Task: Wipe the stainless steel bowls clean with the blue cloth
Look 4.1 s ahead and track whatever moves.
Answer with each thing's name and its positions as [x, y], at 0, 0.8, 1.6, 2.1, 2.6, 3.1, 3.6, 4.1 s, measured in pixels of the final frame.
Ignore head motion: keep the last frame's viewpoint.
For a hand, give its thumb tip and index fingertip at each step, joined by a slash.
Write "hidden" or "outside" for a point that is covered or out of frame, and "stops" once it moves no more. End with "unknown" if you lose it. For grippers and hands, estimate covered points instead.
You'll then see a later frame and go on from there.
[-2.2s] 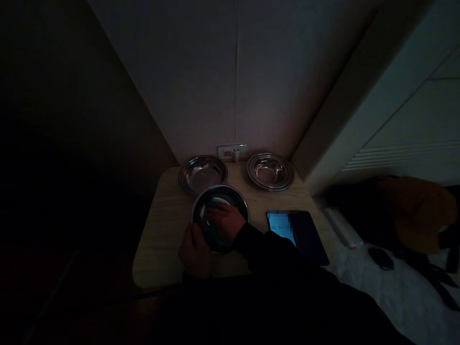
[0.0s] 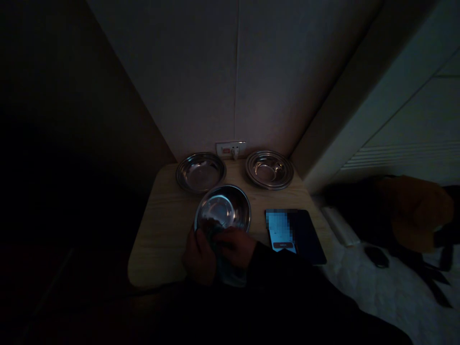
stainless steel bowl: [222, 218] [220, 208] [210, 216] [216, 221] [222, 225] [219, 222] [218, 224] [215, 219]
blue cloth: [221, 251] [216, 237] [245, 216] [240, 230] [239, 230] [228, 242] [208, 251] [202, 234]
left hand: [200, 232]/[196, 225] [200, 220]/[198, 213] [180, 221]/[183, 216] [186, 234]/[186, 223] [196, 237]/[196, 225] [191, 235]/[191, 224] [186, 234]/[187, 225] [186, 230]/[187, 223]
right hand: [219, 247]/[211, 244] [212, 253]/[204, 234] [247, 221]/[238, 212] [244, 236]/[234, 225] [239, 235]/[231, 226] [228, 245]/[224, 243] [208, 253]/[198, 245] [201, 233]/[193, 224]

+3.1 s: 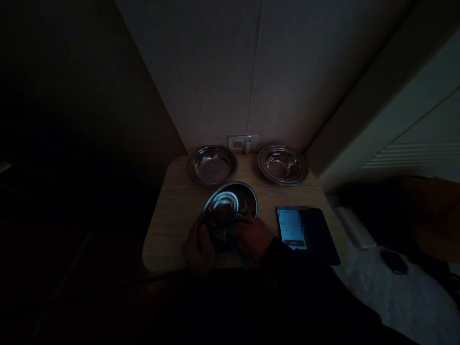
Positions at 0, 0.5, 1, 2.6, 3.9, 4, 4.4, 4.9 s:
stainless steel bowl: [229, 216] [228, 217] [226, 213] [233, 224] [235, 227] [235, 226] [238, 225] [239, 228]
blue cloth: [237, 236] [217, 243] [212, 226] [221, 233] [226, 197] [232, 196] [223, 207] [212, 228]
left hand: [202, 226]/[201, 216] [197, 225]/[198, 217] [197, 222]/[197, 214] [199, 222]/[206, 220] [208, 225]/[210, 217] [208, 225]/[210, 217] [201, 222]/[210, 217] [201, 223]/[211, 222]
right hand: [237, 238]/[234, 236] [217, 245]/[208, 236] [211, 225]/[203, 216] [220, 234]/[210, 231] [221, 201]/[216, 198] [229, 197]/[224, 193] [221, 204]/[215, 198] [214, 246]/[206, 250]

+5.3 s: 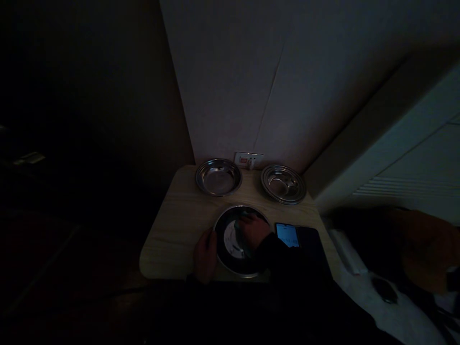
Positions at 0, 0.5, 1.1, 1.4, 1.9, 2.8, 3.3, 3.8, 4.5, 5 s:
stainless steel bowl: [243, 241] [241, 238] [239, 236] [234, 235] [237, 226] [235, 228] [233, 229] [235, 226] [233, 220] [233, 220]
blue cloth: [244, 233] [228, 244] [222, 243] [230, 249] [221, 228] [231, 243] [237, 238] [233, 238] [240, 230] [237, 231]
left hand: [214, 232]/[217, 227] [211, 232]/[213, 227] [211, 233]/[212, 228] [204, 234]/[204, 226] [211, 232]/[210, 222] [208, 235]/[205, 224] [205, 233]/[203, 225] [210, 235]/[207, 228] stops
right hand: [243, 227]/[238, 226] [231, 249]/[223, 249] [222, 255]/[218, 255] [231, 267]/[224, 263] [219, 240]/[212, 229] [236, 254]/[226, 254] [238, 251]/[230, 249] [232, 246]/[224, 242] [239, 240]/[234, 240] [238, 238]/[233, 238]

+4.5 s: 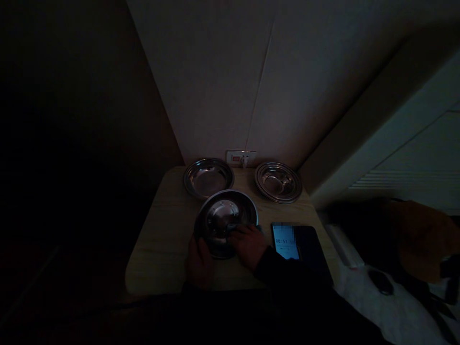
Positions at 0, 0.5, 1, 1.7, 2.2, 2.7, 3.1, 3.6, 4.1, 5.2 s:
blue cloth: [234, 234] [231, 236] [214, 248] [235, 229] [209, 240] [235, 234] [212, 249] [232, 238] [236, 240] [239, 247]
right hand: [233, 245]/[227, 245] [232, 243]/[226, 243] [214, 243]/[205, 240] [233, 238]/[228, 236] [208, 236]/[200, 228] [236, 241]/[232, 240] [215, 246]/[205, 241] [235, 245]/[226, 237] [239, 261]/[230, 245] [245, 255]/[237, 242]

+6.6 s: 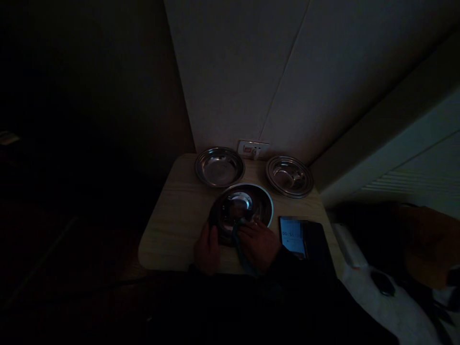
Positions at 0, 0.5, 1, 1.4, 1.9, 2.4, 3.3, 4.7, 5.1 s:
blue cloth: [241, 242] [240, 244] [225, 238] [223, 237] [221, 237] [247, 239] [236, 210] [232, 241] [227, 243]
right hand: [240, 242]/[233, 235] [238, 241]/[233, 235] [226, 237]/[221, 231] [223, 235]/[218, 230] [224, 236]/[218, 228] [248, 237]/[245, 237] [235, 212]/[230, 203] [235, 249]/[227, 240] [231, 250]/[225, 240]

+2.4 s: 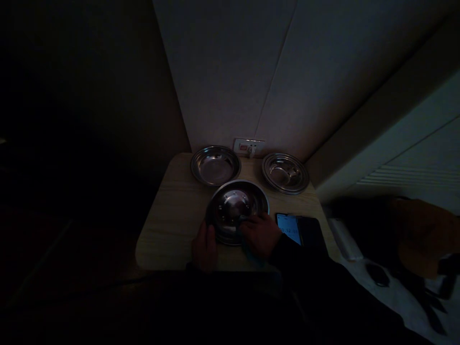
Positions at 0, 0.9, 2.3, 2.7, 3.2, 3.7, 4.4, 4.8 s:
blue cloth: [244, 237] [233, 208] [230, 239] [224, 241] [221, 237] [236, 230] [230, 234] [223, 235]
right hand: [245, 234]/[242, 234] [232, 210]/[227, 201] [232, 246]/[225, 238] [229, 247]/[222, 238] [220, 240]/[213, 227] [237, 244]/[230, 237] [236, 244]/[227, 238] [230, 245]/[223, 238]

